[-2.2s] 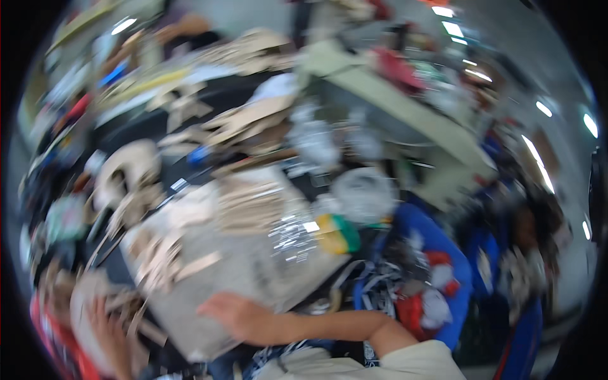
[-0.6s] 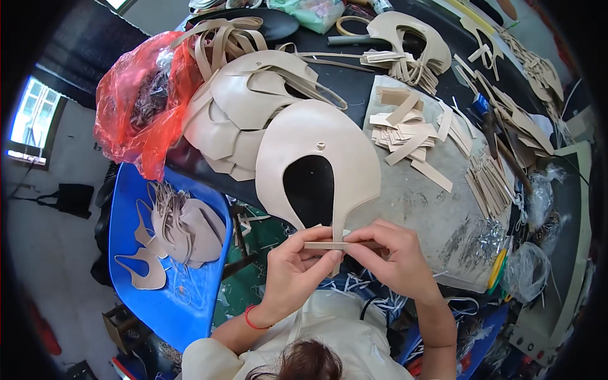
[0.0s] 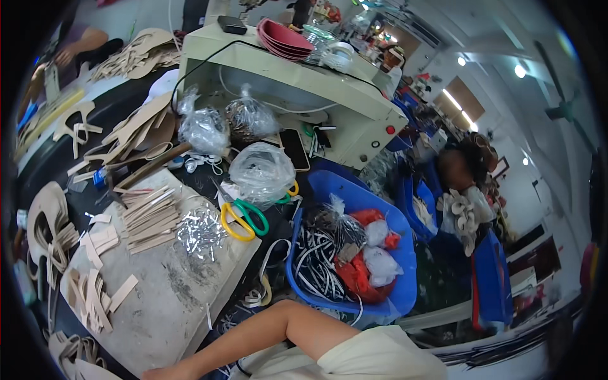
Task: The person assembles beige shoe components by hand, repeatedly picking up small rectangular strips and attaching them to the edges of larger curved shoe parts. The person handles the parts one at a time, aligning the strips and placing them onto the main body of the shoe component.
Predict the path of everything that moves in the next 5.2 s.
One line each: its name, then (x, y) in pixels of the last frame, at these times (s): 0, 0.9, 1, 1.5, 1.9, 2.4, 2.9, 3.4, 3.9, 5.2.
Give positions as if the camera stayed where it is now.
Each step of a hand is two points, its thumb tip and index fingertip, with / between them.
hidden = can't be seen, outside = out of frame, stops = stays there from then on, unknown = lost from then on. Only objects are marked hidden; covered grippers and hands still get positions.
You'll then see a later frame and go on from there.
beige curved shoe upper with stud: (103, 365) (105, 367) (105, 368) (106, 368) (105, 367) (102, 361) (108, 321) (108, 312) (114, 326) (43, 203)
narrow beige strip: outside outside outside outside outside (163, 379) (172, 344) (173, 336) hidden hidden
wide pale beige strip: (123, 294) (123, 294) (123, 294) (123, 294) (123, 294) (167, 343) (166, 339) (169, 333) hidden hidden
left hand: outside outside outside outside outside outside (174, 356)/(166, 351) (169, 342)/(157, 342) outside/(164, 374) (115, 338)/(103, 327)
right hand: outside outside outside outside (147, 343)/(130, 331) (172, 327)/(163, 322) (174, 324)/(170, 320) (177, 321)/(175, 311) (187, 379)/(170, 372) (164, 195)/(162, 191)

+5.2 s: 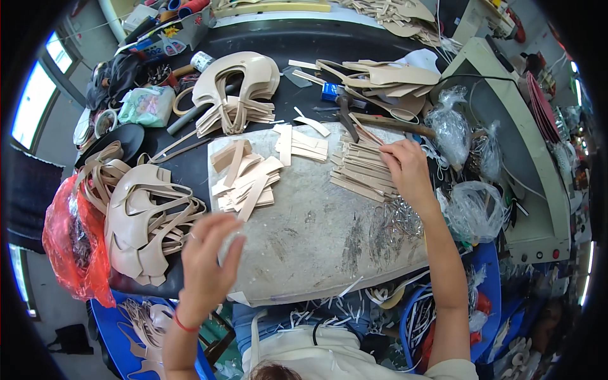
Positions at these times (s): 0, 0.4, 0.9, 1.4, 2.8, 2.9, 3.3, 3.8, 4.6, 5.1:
beige curved shoe upper with stud: (128, 195) (128, 195) (128, 195) (128, 195) (128, 195) (128, 195) (128, 195) (128, 195) (125, 199) (139, 273)
narrow beige strip: (372, 138) (338, 189) (277, 274) (276, 285) (274, 274) (274, 274) (276, 270) (267, 274) (271, 253) (284, 263)
left hand: (241, 236)/(239, 220) (286, 283)/(288, 271) (291, 280)/(294, 274) (287, 287)/(288, 287) (271, 276)/(278, 267) (271, 276)/(277, 267) (273, 274)/(280, 264) (266, 279)/(273, 269) (146, 214)/(145, 202) (180, 298)/(172, 278)
right hand: (387, 155)/(386, 150) (373, 186)/(369, 176) (312, 280)/(301, 271) (294, 288)/(294, 276) (372, 236)/(375, 230) (373, 241)/(375, 236) (334, 270)/(341, 270) (307, 275)/(317, 268) (292, 263)/(283, 255) (298, 270)/(293, 263)

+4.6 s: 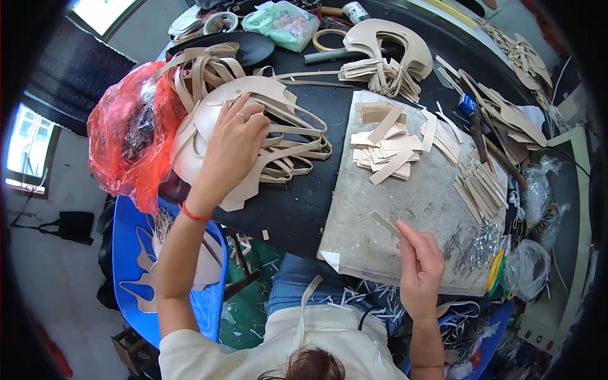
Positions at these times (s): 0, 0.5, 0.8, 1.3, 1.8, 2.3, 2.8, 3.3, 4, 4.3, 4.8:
beige curved shoe upper with stud: (226, 103) (234, 191) (309, 227) (308, 226) (312, 237) (305, 240) (279, 236) (274, 229) (306, 257) (304, 256) (310, 256)
narrow beige strip: (388, 225) (391, 239) (363, 249) (357, 258) (377, 268) (362, 265) (352, 251) (337, 241) (376, 247) (380, 244) hidden
wide pale beige strip: (391, 166) (391, 166) (391, 166) (391, 166) (391, 166) (391, 166) (385, 170) (373, 244) (381, 243) (384, 240) hidden
left hand: (258, 127)/(263, 114) (292, 240)/(292, 213) (355, 264)/(357, 237) (351, 255)/(353, 237) (360, 265)/(362, 256) (365, 269)/(363, 257) (331, 255)/(329, 247) (316, 244)/(321, 237) (370, 248)/(365, 239) (369, 245)/(363, 239) (357, 291)/(367, 270)
right hand: (402, 243)/(400, 232) (402, 252)/(400, 243) (381, 259)/(378, 248) (372, 266)/(371, 260) (377, 272)/(391, 253) (376, 271)/(379, 261) (406, 172)/(401, 160) (393, 252)/(392, 234) (399, 243)/(402, 239) (408, 243)/(418, 227) (367, 297)/(373, 291)

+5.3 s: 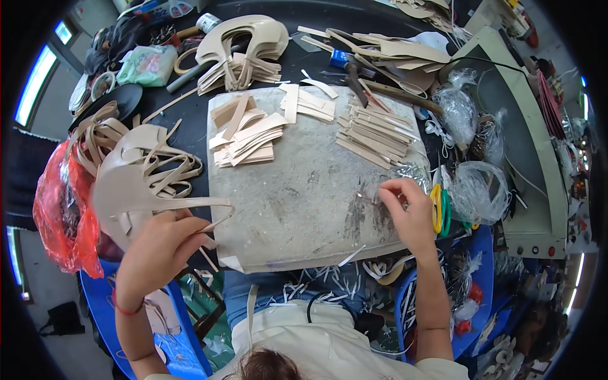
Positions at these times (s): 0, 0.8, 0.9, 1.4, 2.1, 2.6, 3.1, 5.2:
beige curved shoe upper with stud: (123, 195) (135, 204) (135, 204) (135, 204) (135, 204) (135, 204) (135, 204) (338, 187)
narrow beige strip: hidden (202, 234) (202, 234) (202, 234) (202, 234) (202, 234) (202, 234) (255, 255)
wide pale beige strip: hidden (205, 232) (205, 232) (205, 232) (205, 232) (205, 232) (205, 232) (253, 252)
narrow beige strip: hidden (297, 217) (293, 230) (295, 254) (284, 238) (284, 232) (278, 234) (311, 274)
left hand: (200, 238)/(203, 225) (305, 247)/(307, 234) (305, 245)/(310, 237) (297, 258)/(298, 254) (279, 242)/(285, 232) (282, 235)/(290, 230) (278, 240)/(286, 233) (300, 272)/(296, 248)
right hand: (383, 192)/(385, 188) (330, 222)/(328, 212) (323, 236)/(322, 227) (312, 255)/(307, 246) (377, 218)/(373, 203) (323, 251)/(321, 237) (315, 249)/(325, 232) (326, 285)/(325, 275)

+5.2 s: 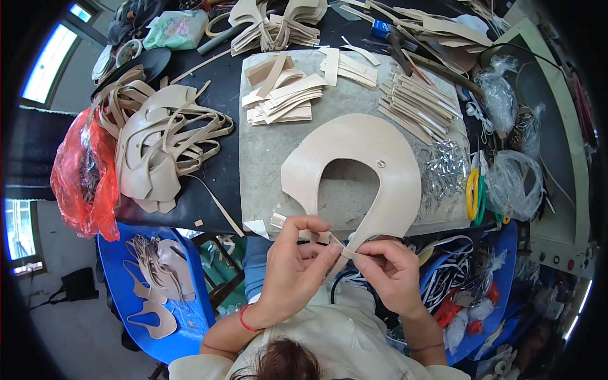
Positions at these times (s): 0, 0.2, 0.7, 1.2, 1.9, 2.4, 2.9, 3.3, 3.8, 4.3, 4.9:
beige curved shoe upper with stud: (378, 157) (380, 156) (372, 149) (375, 156) (152, 140) (189, 128) (208, 117) (230, 116) (212, 120) (276, 111) (289, 115)
narrow beige strip: (282, 222) (295, 225) (292, 223) (291, 227) hidden hidden (227, 214) (242, 214) (245, 216) (247, 218) (257, 221)
wide pale beige strip: (280, 218) (292, 221) (289, 219) (288, 222) hidden hidden (225, 217) (240, 217) (243, 215) (245, 214) (254, 218)
narrow beige strip: (342, 247) (348, 253) (362, 255) (345, 259) (203, 205) (229, 201) (279, 174) (305, 174) (274, 190) (320, 201) (334, 201)
small stack of pale beige strips: hidden hidden hidden hidden (294, 97) (318, 162) (319, 197) stops
wide tan strip: hidden hidden hidden hidden hidden (329, 136) (309, 153) (353, 96) (353, 87) stops
wide pale beige strip: hidden hidden hidden hidden hidden hidden hidden hidden (309, 174) (327, 189) (337, 190)
left hand: (331, 244)/(329, 218) (335, 253)/(338, 234) (340, 254)/(341, 243) (346, 266)/(340, 252) (185, 226)/(186, 217) (209, 216)/(211, 208) (255, 189)/(266, 181) (281, 183)/(291, 175) (247, 203)/(254, 195) (306, 212)/(305, 204) (323, 201)/(311, 190)
right hand: (357, 261)/(356, 250) (354, 260)/(355, 248) (358, 260)/(370, 246) (359, 263)/(360, 251) (321, 99)/(302, 85) (350, 177)/(337, 152) (326, 151)/(310, 130) (361, 105)/(349, 85) (335, 180)/(329, 163) (353, 198)/(348, 180) (354, 192)/(360, 181)

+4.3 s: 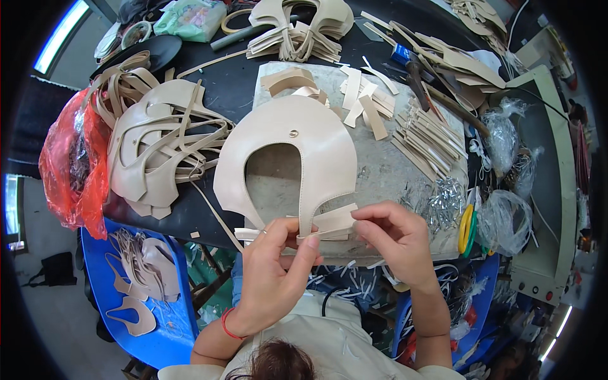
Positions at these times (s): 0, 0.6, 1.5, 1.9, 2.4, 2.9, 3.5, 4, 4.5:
beige curved shoe upper with stud: (295, 131) (304, 135) (286, 102) outside outside (317, 4) stops
curled pale beige strip: hidden hidden hidden outside outside outside (314, 174) (344, 171) (344, 171)
few pale beige strips: hidden hidden hidden hidden hidden hidden hidden (322, 166) (314, 148)
left hand: (314, 239)/(312, 230) (327, 226)/(316, 214) (273, 259)/(269, 241) (313, 28)/(300, 22) (305, 37)/(293, 36) (288, 97)/(283, 75) (270, 62)/(274, 53) (292, 192)/(313, 164) (319, 190)/(324, 163)
right hand: (359, 228)/(356, 210) (358, 219)/(364, 209) (301, 269)/(295, 242) (391, 204)/(389, 192) (351, 9)/(352, 9) outside (343, 166)/(341, 155) (419, 194)/(419, 188) (429, 154)/(431, 151)

